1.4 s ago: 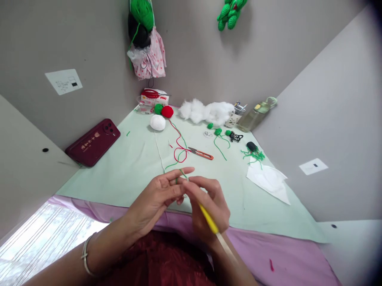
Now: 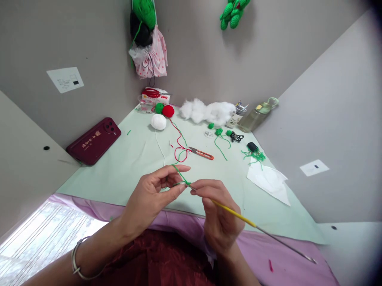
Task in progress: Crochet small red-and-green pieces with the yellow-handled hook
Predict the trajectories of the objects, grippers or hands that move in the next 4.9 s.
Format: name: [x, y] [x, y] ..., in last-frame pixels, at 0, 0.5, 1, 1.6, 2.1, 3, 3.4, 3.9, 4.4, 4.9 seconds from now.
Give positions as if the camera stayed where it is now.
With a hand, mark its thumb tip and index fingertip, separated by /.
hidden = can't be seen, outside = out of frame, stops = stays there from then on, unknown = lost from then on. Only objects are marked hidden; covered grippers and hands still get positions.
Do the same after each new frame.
yellow-handled crochet hook: [233, 213] [231, 212] [218, 223] [227, 192] [232, 188] [234, 205] [218, 223] [232, 193] [235, 195] [226, 180]
right hand: [205, 196]/[193, 196] [204, 197]/[192, 196] [196, 197]/[186, 191] [206, 185]/[196, 187] [207, 182]/[198, 183] [206, 194]/[195, 194] [193, 197]/[182, 193] [209, 188]/[198, 188] [205, 186]/[197, 184] [210, 178]/[201, 183]

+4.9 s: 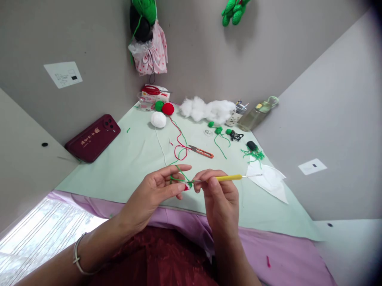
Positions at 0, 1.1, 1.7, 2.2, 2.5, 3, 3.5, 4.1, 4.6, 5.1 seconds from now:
yellow-handled crochet hook: [227, 178] [205, 231] [208, 223] [213, 223] [216, 226] [231, 188] [198, 219] [227, 188] [225, 179] [229, 210]
right hand: [210, 176]/[202, 180] [192, 197]/[182, 190] [190, 195]/[182, 189] [193, 194]/[185, 188] [196, 195]/[187, 190] [210, 187]/[199, 189] [188, 190]/[180, 182] [206, 185]/[197, 187] [210, 180]/[200, 185] [200, 196]/[188, 194]

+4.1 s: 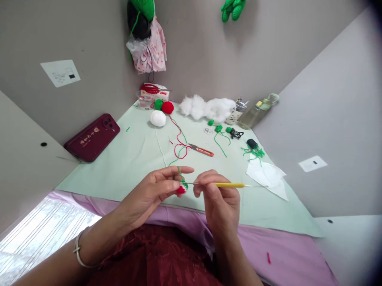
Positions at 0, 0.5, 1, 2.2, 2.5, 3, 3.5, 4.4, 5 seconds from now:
yellow-handled crochet hook: [227, 185] [225, 176] [229, 207] [228, 185] [223, 179] [229, 196] [229, 185] [222, 177] [222, 212]
small red, white and green crochet piece: [182, 188] [185, 189] [181, 186] [180, 178] [186, 182] [182, 182] [182, 180] [187, 182] [179, 180]
left hand: [184, 182]/[192, 171] [185, 184]/[191, 170] [184, 182]/[188, 169] [185, 177]/[188, 165] [187, 182]/[190, 169] [185, 181]/[187, 168] [184, 176]/[187, 164] [186, 180]/[190, 169] [182, 180]/[183, 164]
right hand: [206, 182]/[197, 185] [210, 178]/[200, 183] [200, 194]/[188, 192] [201, 179]/[193, 178] [203, 176]/[195, 177] [202, 188]/[192, 187] [205, 180]/[196, 180] [204, 175]/[195, 177] [198, 194]/[187, 191]

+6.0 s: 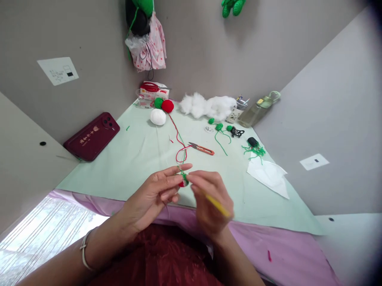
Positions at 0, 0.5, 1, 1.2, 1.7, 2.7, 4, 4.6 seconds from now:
yellow-handled crochet hook: [217, 205] [224, 175] [224, 172] [227, 172] [210, 222] [224, 181] [234, 186] [228, 196]
left hand: [187, 174]/[191, 165] [187, 175]/[191, 169] [187, 179]/[191, 168] [187, 178]/[191, 169] [190, 181]/[187, 161] [188, 177]/[188, 163] [186, 175]/[186, 173] [188, 178]/[189, 169]
right hand: [196, 185]/[188, 178] [206, 174]/[199, 174] [211, 170]/[202, 173] [214, 172]/[202, 178] [192, 191]/[181, 185] [204, 175]/[196, 175] [211, 178]/[202, 177] [202, 185]/[193, 182]

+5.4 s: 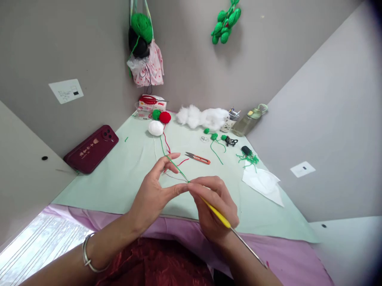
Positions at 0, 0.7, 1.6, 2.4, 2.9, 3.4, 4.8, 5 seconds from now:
yellow-handled crochet hook: [218, 215] [187, 174] [185, 167] [181, 171] [178, 172] [180, 174] [174, 171] [172, 169]
small red, white and green crochet piece: [187, 184] [196, 153] [195, 160] [194, 160] [188, 161] [190, 164] [185, 158] [181, 154]
left hand: [191, 182]/[181, 158] [198, 151]/[194, 149] [198, 154]/[193, 156] [197, 160]/[192, 155] [192, 159]/[193, 153] [197, 155]/[189, 162] [192, 157]/[186, 160] [186, 153]/[184, 155]
right hand: [196, 189]/[188, 185] [195, 168]/[184, 164] [195, 156]/[194, 158] [193, 156]/[193, 160] [192, 157]/[188, 161] [193, 156]/[189, 162] [194, 157]/[194, 155] [196, 154]/[195, 153]

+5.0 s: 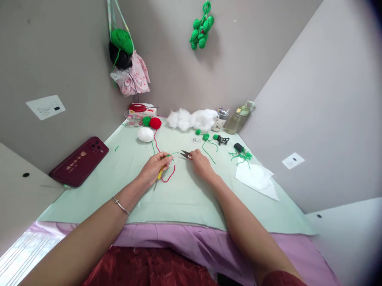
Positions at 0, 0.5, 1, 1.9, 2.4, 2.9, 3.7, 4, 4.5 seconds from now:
yellow-handled crochet hook: [161, 173] [160, 173] [162, 172] [172, 176] [177, 195] [193, 189] [193, 192] [193, 186] [199, 192]
small red, white and green crochet piece: [169, 158] [168, 157] [168, 158] [154, 165] [156, 183] [162, 174] [168, 184] stops
left hand: [174, 156]/[172, 158] [175, 157]/[171, 159] [170, 151]/[172, 151] [159, 167]/[164, 160] [158, 170]/[169, 178] [164, 175]/[170, 181] [172, 184]/[167, 189] [168, 181]/[167, 185] [166, 186]/[164, 187]
right hand: [186, 156]/[186, 155] [178, 157]/[177, 168] [185, 153]/[183, 156] [181, 180]/[170, 178] [165, 192]/[155, 187] [181, 184]/[170, 179] [173, 185]/[173, 187] [171, 183]/[173, 184] [173, 185]/[181, 189]

